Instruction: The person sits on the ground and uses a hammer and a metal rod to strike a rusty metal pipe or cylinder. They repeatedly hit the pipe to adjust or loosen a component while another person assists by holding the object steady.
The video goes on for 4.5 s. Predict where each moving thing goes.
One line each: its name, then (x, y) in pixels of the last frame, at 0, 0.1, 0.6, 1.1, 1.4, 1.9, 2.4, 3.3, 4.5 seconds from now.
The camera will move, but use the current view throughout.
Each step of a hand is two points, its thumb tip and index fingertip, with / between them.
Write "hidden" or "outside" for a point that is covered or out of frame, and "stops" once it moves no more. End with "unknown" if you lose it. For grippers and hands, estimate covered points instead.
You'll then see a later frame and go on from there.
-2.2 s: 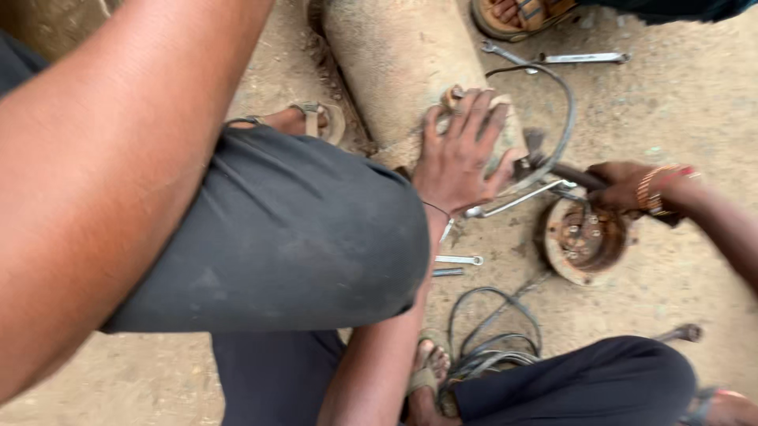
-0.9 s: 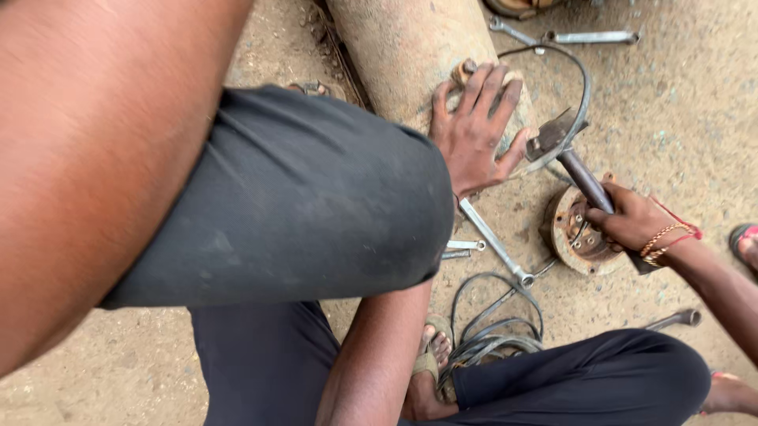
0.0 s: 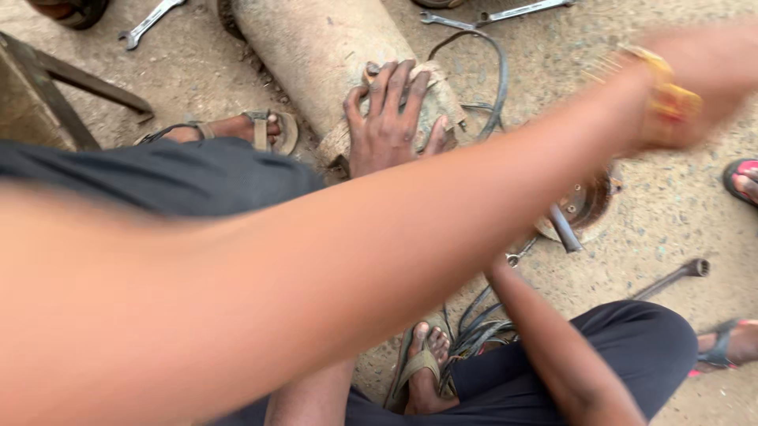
long silver offset ring spanner: (503, 243) (508, 234) (539, 181) (542, 178) (547, 169) (547, 161) (547, 157) (544, 182) (543, 161)
right hand: (456, 217)/(462, 202) (453, 222)/(461, 209) (530, 159)/(526, 160) (559, 144)/(562, 134) (568, 134)/(579, 120) (569, 121)/(563, 120) (571, 119)/(546, 122) (626, 117)/(590, 168) (530, 156)/(536, 137)

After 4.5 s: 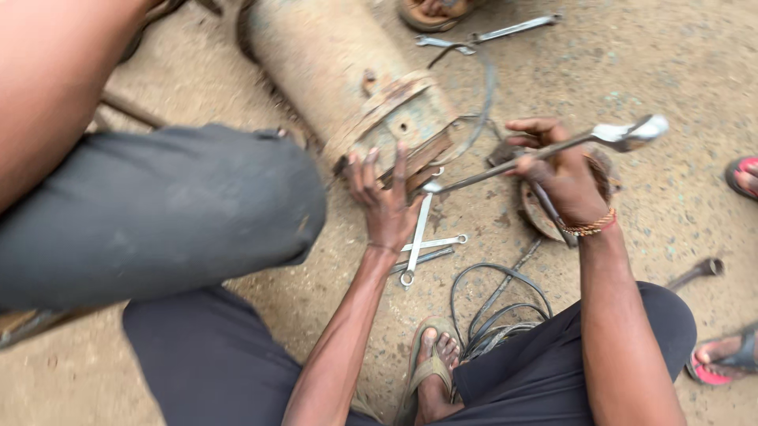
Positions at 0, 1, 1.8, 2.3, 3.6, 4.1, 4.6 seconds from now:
hammer with dark metal handle: (529, 183) (441, 247) (447, 274) (412, 255) (558, 309) (507, 334) (448, 336)
long silver offset ring spanner: (535, 156) (513, 141) (510, 144) (520, 141) (530, 146) stops
left hand: (432, 198)/(402, 152) (515, 159)/(516, 125) (508, 145)/(512, 145) (507, 149)/(516, 137) (449, 210)/(452, 122) (428, 191)/(431, 117) (424, 184)/(434, 124)
right hand: (524, 156)/(530, 139) (423, 240)/(421, 246) (411, 257)/(410, 264) (389, 252)/(392, 258) (505, 321)/(524, 303) (526, 307)/(528, 297) (467, 310)/(474, 307)

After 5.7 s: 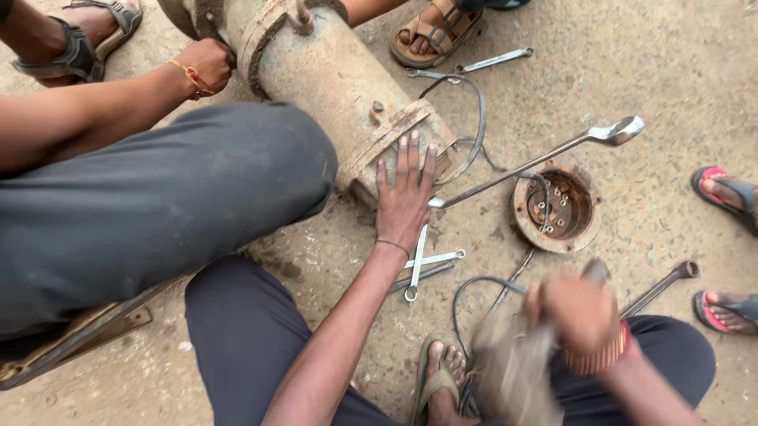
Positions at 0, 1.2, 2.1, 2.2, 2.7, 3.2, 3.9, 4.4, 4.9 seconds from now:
hammer with dark metal handle: (539, 343) (558, 212) (660, 282) (594, 217) (664, 237) (704, 207) (739, 225) (548, 198) (708, 190)
left hand: (425, 198)/(430, 147) (435, 218)/(434, 147) (427, 209)/(433, 148) (425, 215)/(432, 150) (429, 214)/(434, 151) (435, 213)/(433, 148) (429, 217)/(427, 149) (423, 211)/(424, 147) (419, 217)/(418, 150)
right hand: (525, 279)/(538, 285) (545, 219)/(554, 208) (601, 235)/(602, 231) (569, 208)/(571, 207) (630, 235)/(628, 237) (625, 232)/(629, 221) (741, 194)/(708, 212) (520, 221)/(521, 227) (595, 176)/(587, 188)

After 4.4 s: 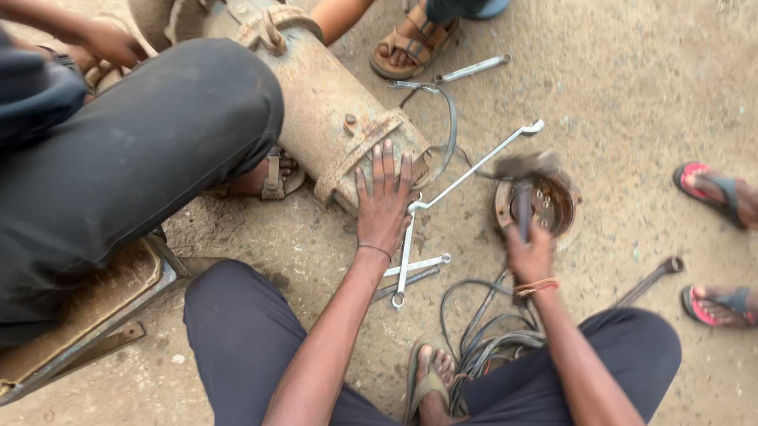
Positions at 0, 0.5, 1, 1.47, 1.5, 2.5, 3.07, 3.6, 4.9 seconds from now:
hammer with dark metal handle: (523, 201) (656, 188) (645, 183) (480, 207) (484, 211) (462, 235) (449, 241) stops
long silver offset ring spanner: (474, 168) (474, 168) (474, 168) (474, 168) (474, 168) (474, 168) (481, 156) (467, 148) (459, 146)
left hand: (410, 217)/(406, 156) (407, 224)/(400, 159) (405, 220)/(399, 158) (405, 224)/(398, 157) (404, 223)/(398, 157) (403, 223)/(395, 152) (410, 160)/(393, 128) (411, 174)/(393, 136) (417, 169)/(396, 130)
right hand: (505, 224)/(507, 230) (569, 178)/(564, 190) (600, 193)/(591, 208) (460, 229)/(465, 234) (462, 231)/(465, 237) (453, 263)/(466, 255) (471, 173)/(447, 171) (461, 177)/(452, 182) (460, 172)/(460, 183)

